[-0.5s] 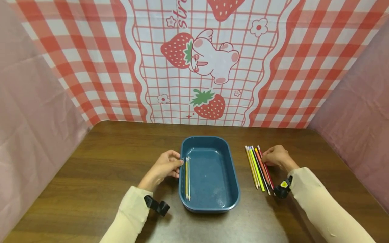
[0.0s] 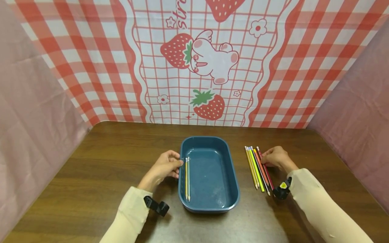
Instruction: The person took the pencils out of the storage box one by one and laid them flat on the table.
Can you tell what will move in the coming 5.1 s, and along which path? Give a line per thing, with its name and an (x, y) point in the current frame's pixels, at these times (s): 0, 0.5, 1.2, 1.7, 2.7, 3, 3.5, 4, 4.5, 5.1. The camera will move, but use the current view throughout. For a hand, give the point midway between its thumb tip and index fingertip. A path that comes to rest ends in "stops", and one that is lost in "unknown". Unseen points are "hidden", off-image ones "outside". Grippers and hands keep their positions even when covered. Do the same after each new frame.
right hand: (264, 160) (264, 158) (250, 144) (231, 143) (200, 160) (196, 166) (194, 171) (194, 171) (195, 172) (198, 170)

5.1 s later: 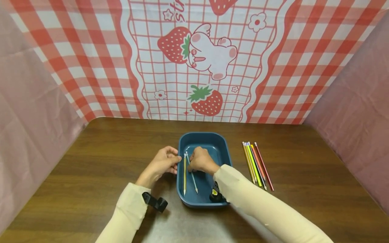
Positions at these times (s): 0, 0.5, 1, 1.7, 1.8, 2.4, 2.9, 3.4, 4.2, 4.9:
teal pencil: (192, 173) (193, 172) (198, 168) (207, 156) (209, 155) (223, 149) (233, 149) (243, 153) (258, 160) (267, 162)
right hand: (196, 166) (194, 166) (199, 162) (208, 150) (210, 148) (223, 143) (233, 144) (243, 147) (257, 153) (266, 156)

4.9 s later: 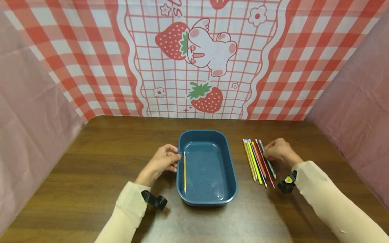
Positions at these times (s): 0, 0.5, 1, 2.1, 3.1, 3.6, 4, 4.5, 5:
right hand: (266, 154) (266, 157) (266, 157) (259, 144) (235, 136) (218, 141) (208, 145) (199, 157) (193, 165)

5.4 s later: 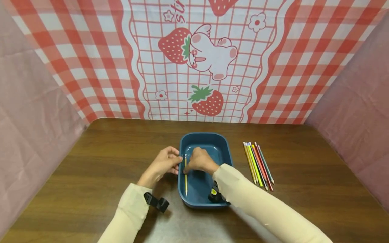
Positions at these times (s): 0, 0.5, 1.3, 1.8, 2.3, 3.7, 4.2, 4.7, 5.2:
yellow pencil: (186, 175) (187, 174) (193, 173) (194, 171) (200, 166) (234, 146) (250, 147) (262, 152) (272, 158)
right hand: (192, 168) (193, 169) (196, 169) (195, 167) (200, 162) (235, 141) (251, 143) (261, 147) (271, 152)

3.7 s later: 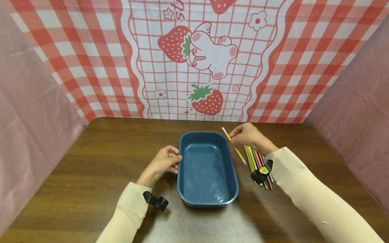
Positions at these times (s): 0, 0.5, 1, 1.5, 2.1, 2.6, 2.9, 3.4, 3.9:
yellow pencil: (234, 146) (250, 146) (261, 152) (272, 157) (273, 163) (271, 164) (270, 165) (270, 165) hidden
right hand: (234, 140) (250, 143) (260, 146) (271, 152) (272, 158) (270, 159) stops

